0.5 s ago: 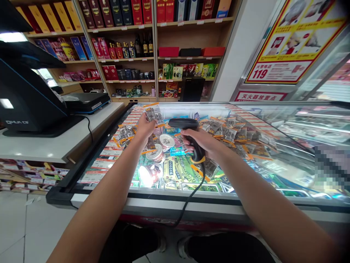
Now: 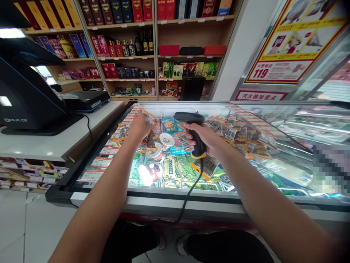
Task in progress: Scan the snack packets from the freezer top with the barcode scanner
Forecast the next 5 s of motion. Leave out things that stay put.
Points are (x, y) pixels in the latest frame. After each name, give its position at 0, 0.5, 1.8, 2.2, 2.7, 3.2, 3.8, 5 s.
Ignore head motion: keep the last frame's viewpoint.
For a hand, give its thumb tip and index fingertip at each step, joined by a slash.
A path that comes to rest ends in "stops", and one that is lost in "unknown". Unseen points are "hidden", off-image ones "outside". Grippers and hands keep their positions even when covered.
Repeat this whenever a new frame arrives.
black corded barcode scanner: (195, 131) (196, 130) (199, 126) (199, 127) (194, 135) (200, 130) (201, 127) (195, 133)
orange-edged snack packet: hidden hidden (181, 134) (179, 129) (158, 118) (136, 114) hidden hidden
orange-edged snack packet: hidden hidden hidden hidden hidden hidden (188, 134) (153, 128)
left hand: (148, 124)/(144, 114) (187, 139)/(175, 134) (179, 135)/(174, 127) (175, 133)/(175, 121) (155, 118)/(153, 105) (135, 118)/(136, 111) (190, 140)/(185, 129) (151, 110)/(149, 115)
right hand: (184, 127)/(188, 131) (186, 125)/(190, 128) (189, 123)/(193, 127) (189, 124)/(193, 128) (182, 134)/(188, 138) (190, 126)/(193, 129) (191, 123)/(195, 125) (184, 130)/(190, 135)

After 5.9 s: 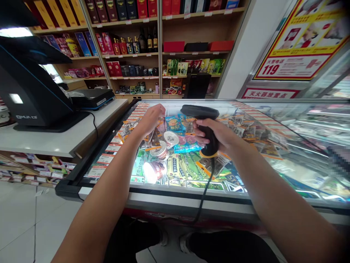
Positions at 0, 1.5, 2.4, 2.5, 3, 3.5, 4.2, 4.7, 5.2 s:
black corded barcode scanner: (205, 126) (205, 130) (200, 133) (199, 132) (205, 129) (202, 133) (199, 131) (205, 131) (206, 129)
orange-edged snack packet: hidden hidden (187, 135) (187, 136) (169, 117) (165, 115) hidden hidden hidden
orange-edged snack packet: hidden hidden hidden hidden hidden hidden (188, 134) (178, 123) (177, 141)
left hand: (163, 111)/(163, 118) (159, 104)/(157, 105) (184, 134)/(177, 128) (185, 135)/(178, 127) (168, 116)/(168, 110) (163, 113)/(162, 106) (185, 137)/(180, 126) (173, 124)/(172, 124) (162, 125)/(165, 117)
right hand: (196, 124)/(200, 127) (192, 128)/(200, 133) (192, 128)/(193, 130) (192, 126)/(191, 129) (198, 127)/(197, 129) (194, 130)/(197, 134) (193, 125)/(188, 128) (198, 126)/(200, 131) (199, 125)/(199, 131)

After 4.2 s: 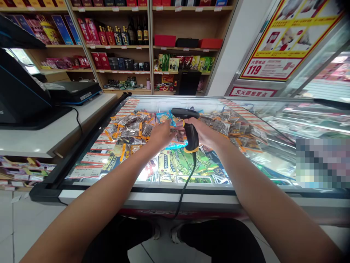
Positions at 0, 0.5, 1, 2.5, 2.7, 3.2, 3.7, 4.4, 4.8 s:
black corded barcode scanner: (189, 126) (195, 126) (195, 125) (199, 128) (192, 134) (203, 117) (195, 125) (186, 126) (185, 126)
orange-edged snack packet: (177, 129) (167, 117) (166, 136) (166, 136) (166, 136) (166, 136) hidden hidden hidden
orange-edged snack packet: hidden hidden hidden (157, 125) (154, 127) (149, 129) (142, 134) stops
left hand: (176, 133)/(171, 122) (163, 120)/(163, 120) (152, 121)/(155, 112) (159, 109)/(161, 108) (156, 110)/(159, 109) (148, 116)/(150, 116) (182, 143)/(183, 138) (173, 136)/(169, 132) (174, 132)/(169, 126)
right hand: (183, 120)/(178, 124) (188, 121)/(189, 127) (189, 120)/(189, 126) (190, 127)/(195, 131) (184, 134)/(190, 139) (198, 112)/(198, 119) (191, 117)/(193, 126) (180, 117)/(184, 125) (180, 117)/(179, 124)

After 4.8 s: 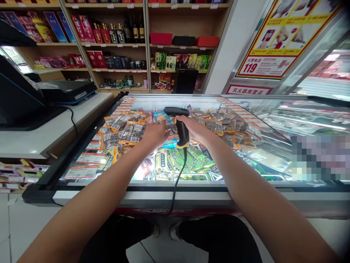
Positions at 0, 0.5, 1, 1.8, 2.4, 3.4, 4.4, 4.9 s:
black corded barcode scanner: (181, 124) (186, 119) (188, 123) (192, 127) (187, 124) (191, 122) (209, 124) (221, 124)
orange-edged snack packet: (170, 128) (161, 115) (158, 112) hidden hidden hidden hidden hidden
orange-edged snack packet: hidden hidden hidden hidden (175, 131) (161, 112) hidden hidden
orange-edged snack packet: hidden hidden hidden hidden hidden hidden (192, 125) (183, 111)
left hand: (170, 131)/(165, 125) (164, 115)/(164, 113) (162, 115)/(161, 113) (168, 132)/(171, 132) (172, 134)/(167, 130) (158, 119)/(157, 104) (203, 135)/(191, 136) (187, 122)/(179, 122)
right hand: (176, 115)/(175, 122) (181, 115)/(177, 115) (180, 120)/(180, 125) (184, 122)/(191, 131) (182, 117)/(183, 127) (183, 118)/(186, 123) (205, 119)/(203, 127) (216, 120)/(215, 124)

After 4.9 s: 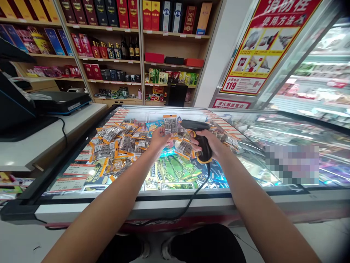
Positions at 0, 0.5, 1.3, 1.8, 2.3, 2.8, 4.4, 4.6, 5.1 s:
black corded barcode scanner: (201, 137) (200, 138) (199, 138) (197, 139) (199, 134) (199, 141) (197, 124) (195, 125) (185, 136)
orange-edged snack packet: (184, 148) (184, 148) (184, 148) (183, 146) (181, 144) (173, 132) hidden hidden hidden
orange-edged snack packet: hidden hidden hidden hidden hidden hidden (178, 134) (167, 125) (154, 118)
right hand: (197, 133)/(196, 136) (192, 136)/(194, 139) (191, 138)/(193, 139) (191, 132)/(191, 135) (194, 128)/(193, 133) (192, 136)/(193, 142) (195, 118)/(187, 120) (191, 120)/(188, 125) (176, 135)/(181, 139)

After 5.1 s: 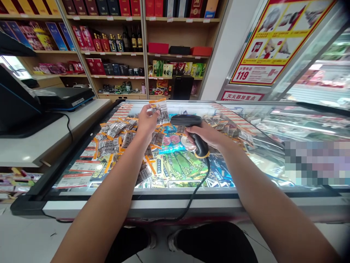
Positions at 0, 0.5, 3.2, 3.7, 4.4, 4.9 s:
black corded barcode scanner: (194, 131) (190, 131) hidden (250, 141) (286, 136) (214, 130)
orange-edged snack packet: (160, 113) (158, 138) hidden hidden hidden hidden
orange-edged snack packet: hidden hidden hidden (196, 131) (189, 124) (173, 122)
orange-edged snack packet: hidden hidden (209, 148) (212, 173) (218, 180) (218, 180)
left hand: (158, 111)/(156, 108) (148, 124)/(148, 118) (219, 122)/(212, 116) (221, 136)/(214, 127) (190, 128)/(189, 123) (175, 123)/(173, 119)

